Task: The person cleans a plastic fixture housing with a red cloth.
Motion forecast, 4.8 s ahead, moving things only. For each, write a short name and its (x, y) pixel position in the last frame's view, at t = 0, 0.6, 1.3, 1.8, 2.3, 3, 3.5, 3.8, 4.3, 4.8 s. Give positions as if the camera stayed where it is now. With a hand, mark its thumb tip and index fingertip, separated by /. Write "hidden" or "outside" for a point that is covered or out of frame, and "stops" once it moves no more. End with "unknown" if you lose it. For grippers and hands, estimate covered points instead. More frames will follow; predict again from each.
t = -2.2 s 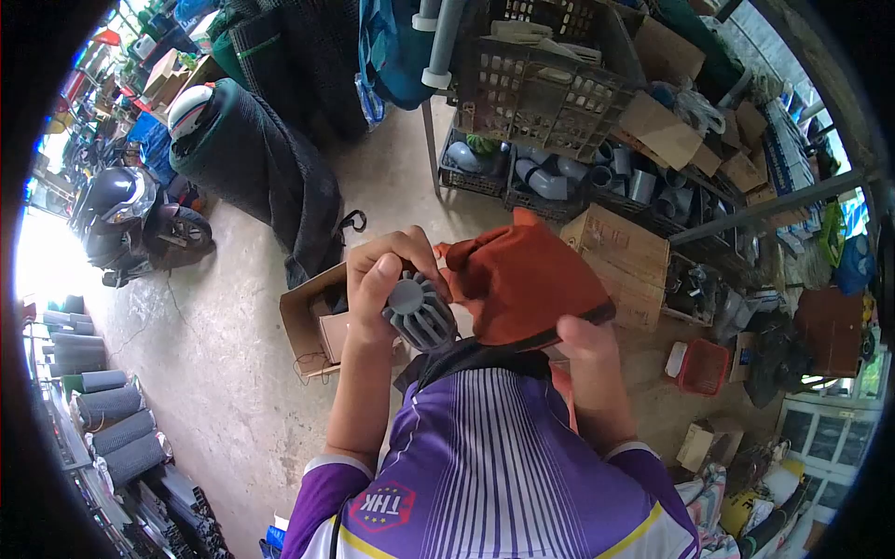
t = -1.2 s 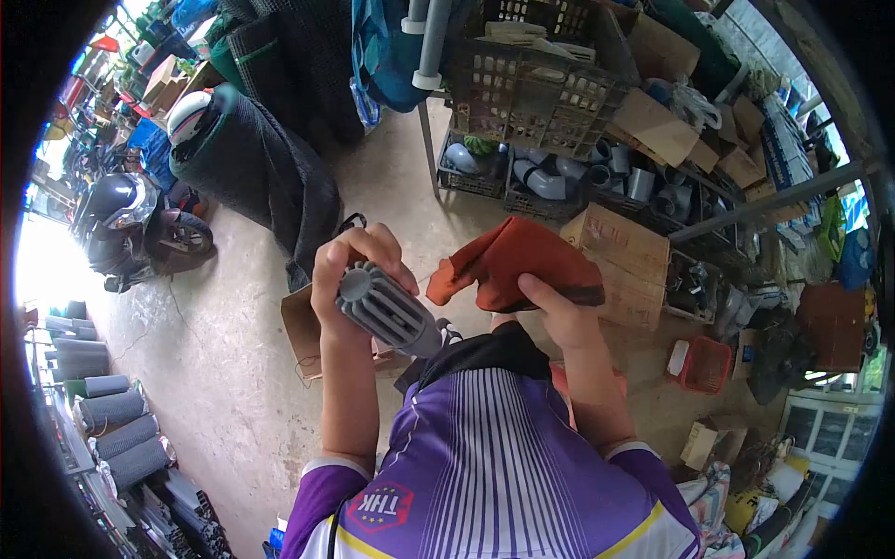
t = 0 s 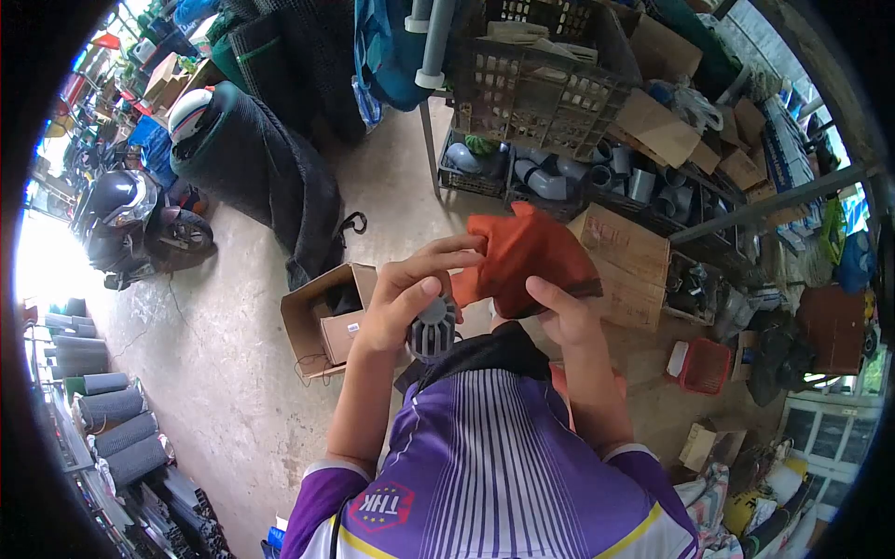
gray slotted plastic housing: (432, 333) (436, 342) (414, 334) (434, 323) (432, 302) (425, 299) (433, 304) (437, 307) (427, 296) (433, 293)
red cloth: (524, 257) (524, 261) (473, 272) (495, 284) (492, 314) (482, 298) (488, 311) (490, 276) (489, 330) (490, 333)
left hand: (437, 284)/(478, 261) (453, 303)/(484, 278) (406, 296)/(464, 265) (401, 260)/(474, 250) (382, 233)/(454, 249) (397, 234)/(437, 259) (415, 253)/(440, 265) (404, 257)/(452, 276) (360, 226)/(430, 259) (363, 218)/(434, 257)
right hand: (531, 281)/(531, 224) (527, 279)/(528, 238) (530, 299)/(535, 279) (480, 276)/(490, 252) (470, 320)/(473, 294) (454, 314)/(453, 291) (455, 303)/(462, 291) (458, 299)/(461, 286) (466, 326)/(463, 315) (469, 325)/(467, 314)

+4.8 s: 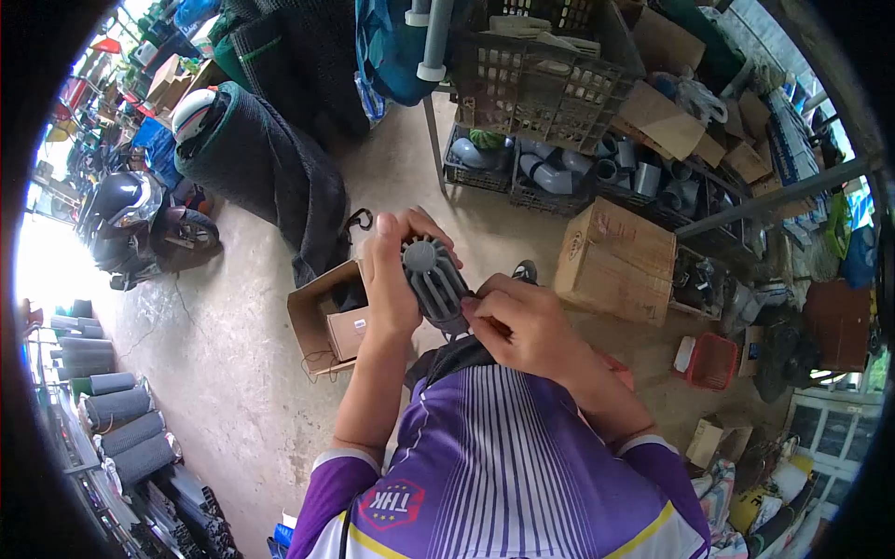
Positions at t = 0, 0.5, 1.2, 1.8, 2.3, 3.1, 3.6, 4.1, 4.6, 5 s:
gray slotted plastic housing: (436, 284) (449, 299) (449, 301) (443, 304) (436, 306) (449, 314) (431, 279) (417, 245) (379, 234) (395, 228)
red cloth: (495, 324) (516, 335) (511, 316) (508, 333) (513, 341) (520, 276) (501, 301) (497, 297) (511, 286) (499, 299)
left hand: (365, 208)/(437, 248) (381, 203)/(449, 254) (393, 214)/(450, 263) (402, 228)/(442, 266) (382, 221)/(437, 274) (403, 217)/(452, 275) (378, 189)/(420, 235) (387, 209)/(389, 198) (361, 174)/(368, 172) (329, 179)/(357, 175)
right hand: (474, 316)/(471, 305) (500, 303)/(489, 299) (473, 308)/(480, 293) (477, 324)/(479, 311) (480, 340)/(481, 333) (473, 316)/(476, 305) (471, 290)/(467, 281) (503, 301)/(490, 262) (524, 307)/(533, 282) (505, 304)/(492, 269)

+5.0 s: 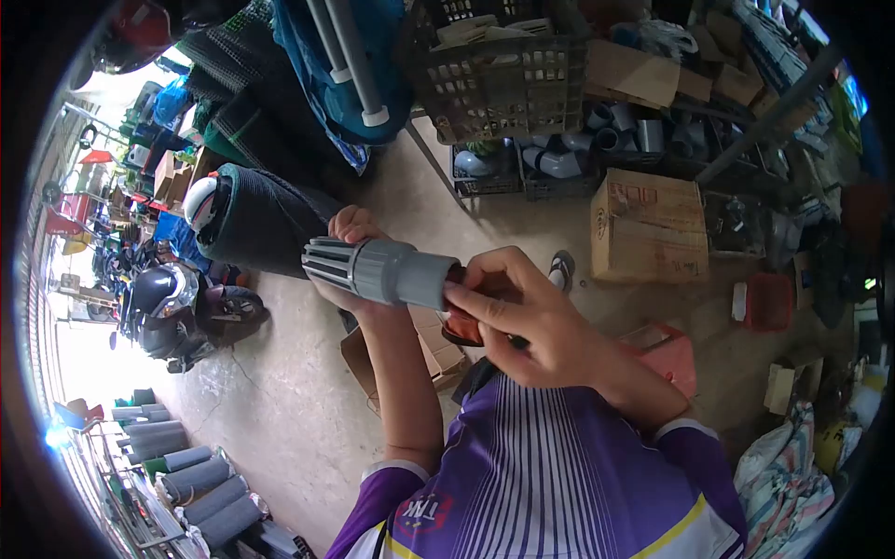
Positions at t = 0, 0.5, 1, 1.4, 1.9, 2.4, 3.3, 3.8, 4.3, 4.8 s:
gray slotted plastic housing: (380, 271) (381, 278) (391, 288) (403, 279) (395, 288) (397, 275) (405, 255) (409, 260) (416, 279) (403, 271)
red cloth: (468, 319) (482, 300) (496, 326) (498, 324) (500, 305) (496, 329) (501, 299) (504, 267) (519, 301) (549, 271)
left hand: (310, 247)/(333, 236) (287, 264)/(324, 256) (280, 290)/(328, 274) (300, 276)/(341, 262) (279, 279)/(335, 264) (283, 270)/(348, 243) (399, 284)/(389, 217) (377, 275)/(391, 233) (408, 320)/(378, 253) (381, 305)/(371, 246)
right hand: (480, 321)/(450, 294) (479, 285)/(486, 268) (483, 286)/(481, 274) (497, 291)/(496, 265) (502, 306)/(493, 275) (498, 269)/(481, 290) (500, 254)/(495, 254) (503, 287)/(494, 252) (537, 253)/(515, 256) (581, 246)/(546, 225)

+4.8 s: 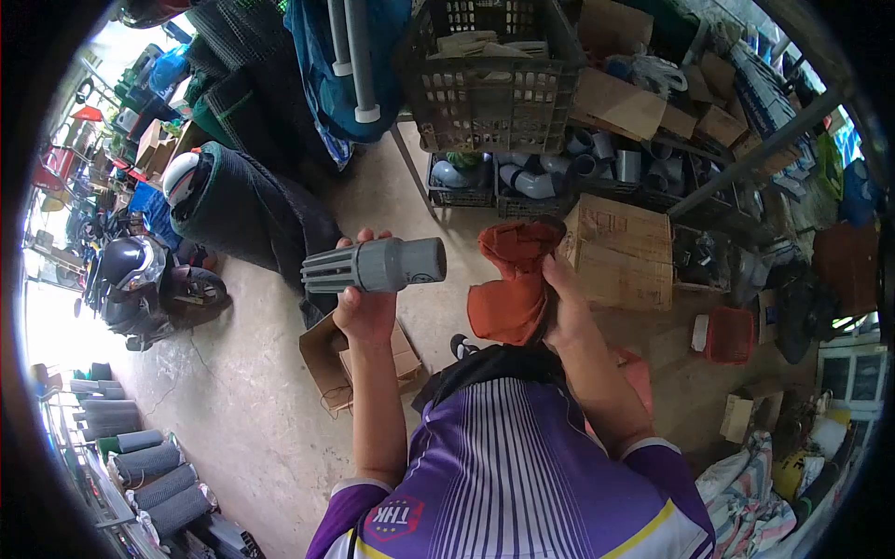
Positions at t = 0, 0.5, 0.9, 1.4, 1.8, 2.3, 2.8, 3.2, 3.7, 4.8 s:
gray slotted plastic housing: (375, 266) (387, 271) (377, 267) (359, 261) (358, 257) (359, 263) (377, 258) (381, 268) (393, 251) (451, 178)
red cloth: (515, 279) (498, 273) (475, 274) (469, 262) (493, 241) (412, 272) (430, 269) (437, 276) (429, 266) (499, 234)
left hand: (350, 296)/(346, 237) (378, 305)/(360, 242) (378, 303)/(360, 240) (380, 287)/(354, 238) (377, 275)/(356, 237) (395, 260)/(388, 256) (406, 255)/(383, 245) (386, 241)/(370, 241) (397, 226)/(378, 222) (378, 161)/(382, 142)
right hand: (547, 258)/(516, 237) (506, 301)/(503, 249) (481, 319)/(485, 251) (498, 260)/(500, 248) (512, 244)/(517, 226) (407, 309)/(411, 235) (418, 301)/(429, 239) (431, 317)/(424, 252) (426, 290)/(432, 226) (514, 246)/(491, 207)

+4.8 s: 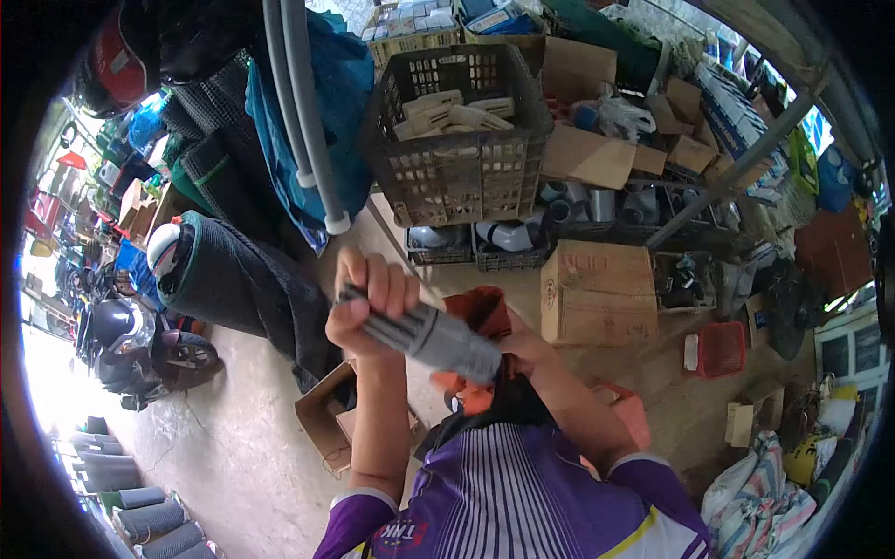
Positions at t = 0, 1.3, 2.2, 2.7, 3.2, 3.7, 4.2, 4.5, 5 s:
gray slotted plastic housing: (424, 334) (414, 22) (428, 73) (427, 77) (427, 77) hidden hidden hidden hidden
red cloth: (477, 333) (602, 214) (585, 186) (596, 201) (595, 222) (607, 188) (544, 203) (495, 251) (438, 360)
gray slotted plastic housing: hidden hidden (483, 96) (492, 97) (493, 52) (506, 31) (504, 141) (425, 280) (386, 407)
left hand: (353, 309)/(355, 282) (430, 28)/(407, 32) (457, 82)/(452, 83) (482, 110)/(483, 106) (490, 63)/(483, 55) (475, 9)/(504, 20) (457, 126)/(506, 125) (391, 252)/(443, 249) (370, 360)/(418, 344)
right hand: (492, 347)/(467, 303) (613, 208)/(613, 193) (591, 180)/(593, 181) (604, 194)/(609, 192) (603, 221)/(609, 217) (619, 178)/(614, 167) (575, 209)/(567, 194) (519, 248)/(518, 222) (435, 347)/(428, 326)

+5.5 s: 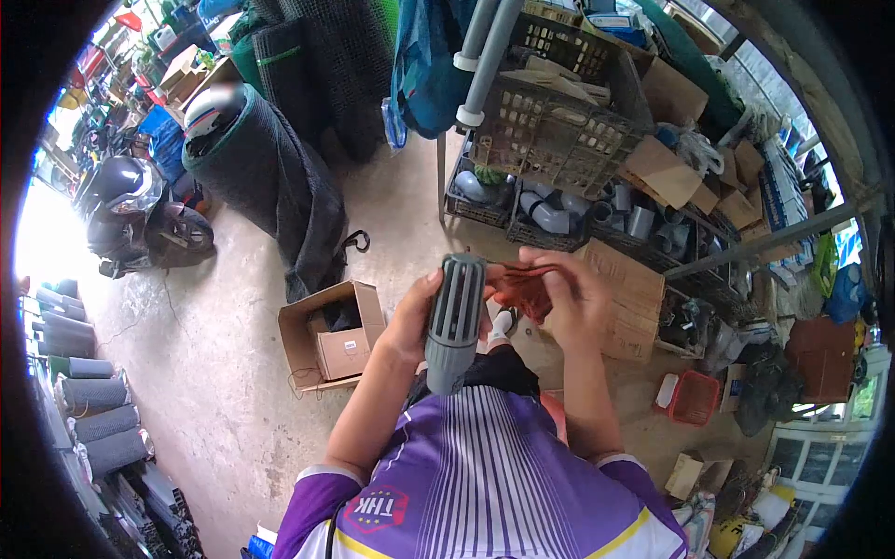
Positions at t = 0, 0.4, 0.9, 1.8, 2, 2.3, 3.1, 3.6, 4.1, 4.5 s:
red cloth: (524, 289) (500, 328) (496, 332) (487, 314) (490, 315) (498, 287) (502, 266) (520, 304) (518, 293) (527, 290)
gray slotted plastic housing: (454, 323) (456, 307) (442, 293) (444, 271) (455, 276) (460, 282) (475, 304) (463, 297) (468, 300) (485, 295)
left hand: (432, 266)/(497, 270) (438, 264)/(479, 254) (425, 263)/(443, 240) (433, 251)/(446, 233) (438, 251)/(457, 240) (442, 256)/(458, 245) (465, 279)/(476, 268) (424, 267)/(469, 257) (421, 262)/(466, 250) (448, 284)/(467, 252)
right hand: (539, 272)/(540, 259) (477, 311)/(488, 309) (471, 318)/(472, 299) (470, 308)/(464, 276) (482, 294)/(474, 273) (477, 274)/(477, 255) (484, 249)/(492, 233) (540, 266)/(527, 241) (495, 289)/(500, 263) (502, 279)/(517, 264)

